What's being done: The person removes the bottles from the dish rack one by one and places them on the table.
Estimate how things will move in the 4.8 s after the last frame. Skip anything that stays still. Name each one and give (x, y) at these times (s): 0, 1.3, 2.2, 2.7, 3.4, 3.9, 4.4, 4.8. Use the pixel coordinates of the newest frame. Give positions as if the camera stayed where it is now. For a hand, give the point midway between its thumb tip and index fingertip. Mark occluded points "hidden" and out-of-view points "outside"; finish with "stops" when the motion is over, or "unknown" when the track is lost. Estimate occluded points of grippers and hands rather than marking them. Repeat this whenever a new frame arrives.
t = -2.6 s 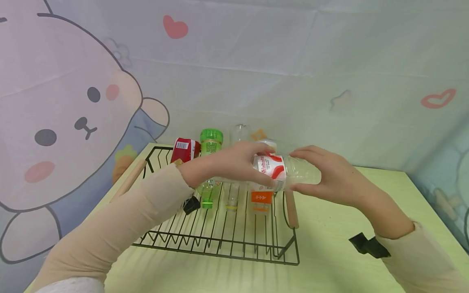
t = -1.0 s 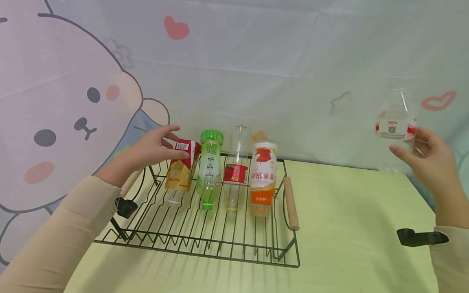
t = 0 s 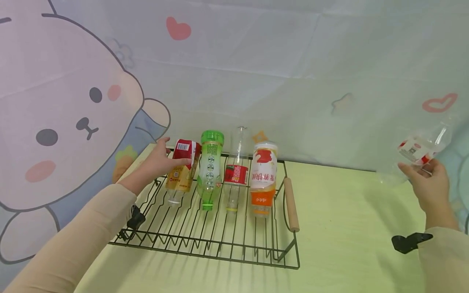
clear water bottle with red and white label: (413, 153) (417, 183) (412, 183) stops
red and yellow tea bottle: (181, 171) (182, 170) (180, 168) (178, 163) (175, 151) (178, 149) (184, 143) (196, 147)
left hand: (181, 147) (185, 160) (183, 159) (180, 155) (177, 148) (180, 143) (187, 139) (198, 144)
right hand: (394, 160) (403, 187) (397, 186) (394, 187) (427, 179) unknown

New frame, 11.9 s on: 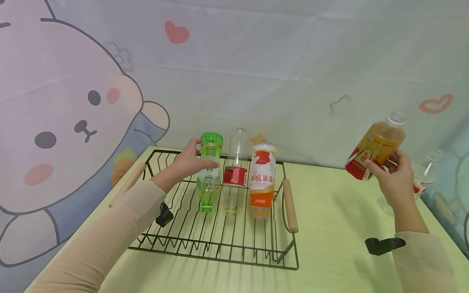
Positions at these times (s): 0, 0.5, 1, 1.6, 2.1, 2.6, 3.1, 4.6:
red and yellow tea bottle: (377, 147) (374, 161) (371, 172) (369, 178) (368, 181) (367, 183) hidden (363, 186)
green plastic bottle: (209, 172) (209, 172) (209, 172) (209, 172) (209, 172) (209, 172) (209, 172) (210, 153)
left hand: (209, 151) (208, 155) (209, 158) (210, 161) (209, 162) (210, 163) (210, 164) (209, 150)
right hand: (367, 151) (364, 162) (362, 173) (362, 179) (362, 183) (361, 185) unknown

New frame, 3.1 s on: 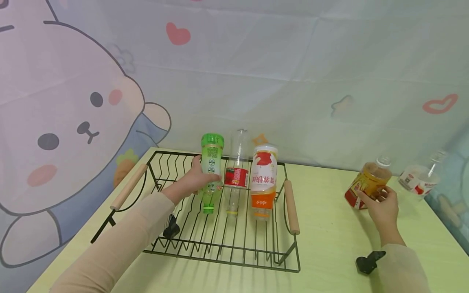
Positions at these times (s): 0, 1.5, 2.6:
green plastic bottle: (210, 173) (211, 154) (228, 156)
left hand: (211, 165) (210, 151) (227, 154)

